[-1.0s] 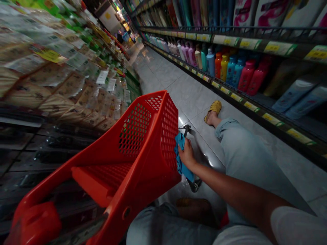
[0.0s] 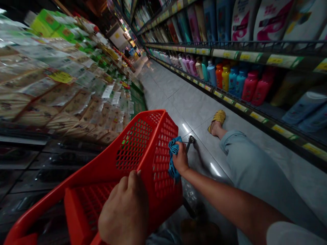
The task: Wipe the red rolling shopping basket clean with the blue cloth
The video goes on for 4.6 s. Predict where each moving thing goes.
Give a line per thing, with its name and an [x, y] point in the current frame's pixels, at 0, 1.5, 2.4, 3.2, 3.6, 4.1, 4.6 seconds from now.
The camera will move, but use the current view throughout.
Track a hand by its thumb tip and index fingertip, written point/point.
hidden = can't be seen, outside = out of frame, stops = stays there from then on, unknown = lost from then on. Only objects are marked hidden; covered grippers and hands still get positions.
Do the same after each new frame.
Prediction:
red rolling shopping basket: [130, 174] [135, 168] [131, 168] [134, 167] [136, 166] [144, 159] [143, 163]
blue cloth: [174, 157] hidden [184, 145] [197, 155] [205, 161] [203, 159] [202, 161]
left hand: [136, 175]/[136, 182] [136, 174]/[133, 175] [131, 187]/[129, 185] unknown

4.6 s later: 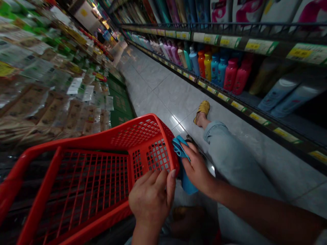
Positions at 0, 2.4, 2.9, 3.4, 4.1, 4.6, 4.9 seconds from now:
red rolling shopping basket: [110, 177] hidden hidden [116, 181] [120, 160] stops
blue cloth: [183, 160] [159, 158] [167, 153] [170, 159] [160, 128] [153, 130] [168, 165]
right hand: [184, 155]/[174, 140] [156, 157]/[149, 160] [161, 148]/[157, 150] [163, 147]/[156, 146] [158, 120]/[154, 118] [154, 127]/[144, 119] [168, 159]/[159, 149]

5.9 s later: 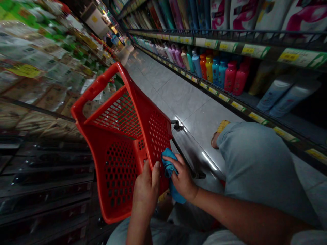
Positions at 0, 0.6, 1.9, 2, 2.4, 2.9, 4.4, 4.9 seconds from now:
red rolling shopping basket: [127, 144] [130, 149] [127, 141] [127, 141] [125, 142] [124, 140] hidden [119, 162]
blue cloth: [171, 171] [174, 166] [163, 144] [159, 137] [161, 127] [159, 119] [135, 192] [146, 190]
left hand: [158, 164]/[159, 167] [150, 185]/[149, 179] [136, 135]/[136, 138] [136, 135]/[136, 138] [137, 138]/[137, 141] [134, 139]/[134, 141] unknown
right hand: [174, 172]/[164, 159] [172, 153]/[168, 145] [162, 136]/[161, 129] [158, 134]/[154, 126] [160, 119]/[155, 114] [160, 113]/[156, 105] [147, 193]/[129, 187] [147, 190]/[142, 197]

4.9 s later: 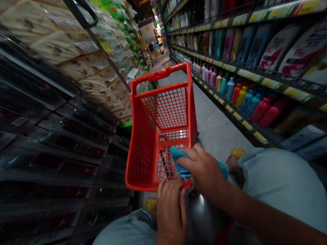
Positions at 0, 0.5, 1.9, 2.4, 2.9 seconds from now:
red rolling shopping basket: [162, 133] [174, 132] [176, 129] [172, 134] [167, 140]
blue cloth: [183, 163] [200, 174] [176, 145] [176, 155] [193, 181]
left hand: [178, 191]/[183, 184] [168, 189]/[169, 185] [173, 172]/[180, 177] unknown
right hand: [184, 164]/[178, 168] [209, 177]/[194, 174] [173, 144]/[171, 143] [170, 155]/[169, 154] [185, 177]/[182, 174]

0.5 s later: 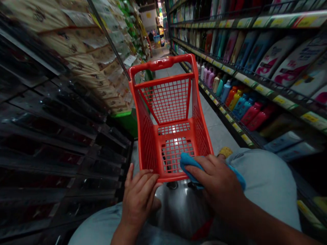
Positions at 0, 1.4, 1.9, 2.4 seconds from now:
red rolling shopping basket: [170, 126] [172, 123] [167, 128] [162, 133]
blue cloth: [193, 168] [169, 140] [168, 150] [183, 176]
left hand: [159, 182]/[160, 178] [166, 165]/[173, 171] unknown
right hand: [201, 172]/[187, 168] [166, 139]/[164, 139] [162, 150]/[161, 149] [176, 172]/[172, 169]

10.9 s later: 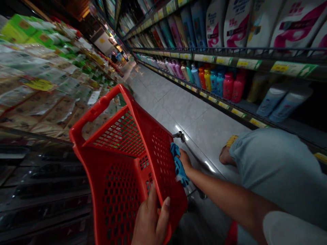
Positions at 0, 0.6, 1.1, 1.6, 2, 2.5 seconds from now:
red rolling shopping basket: [135, 170] [135, 169] [136, 167] [134, 155] [133, 152] [138, 149]
blue cloth: hidden hidden [172, 142] [154, 110] [165, 123] [170, 108]

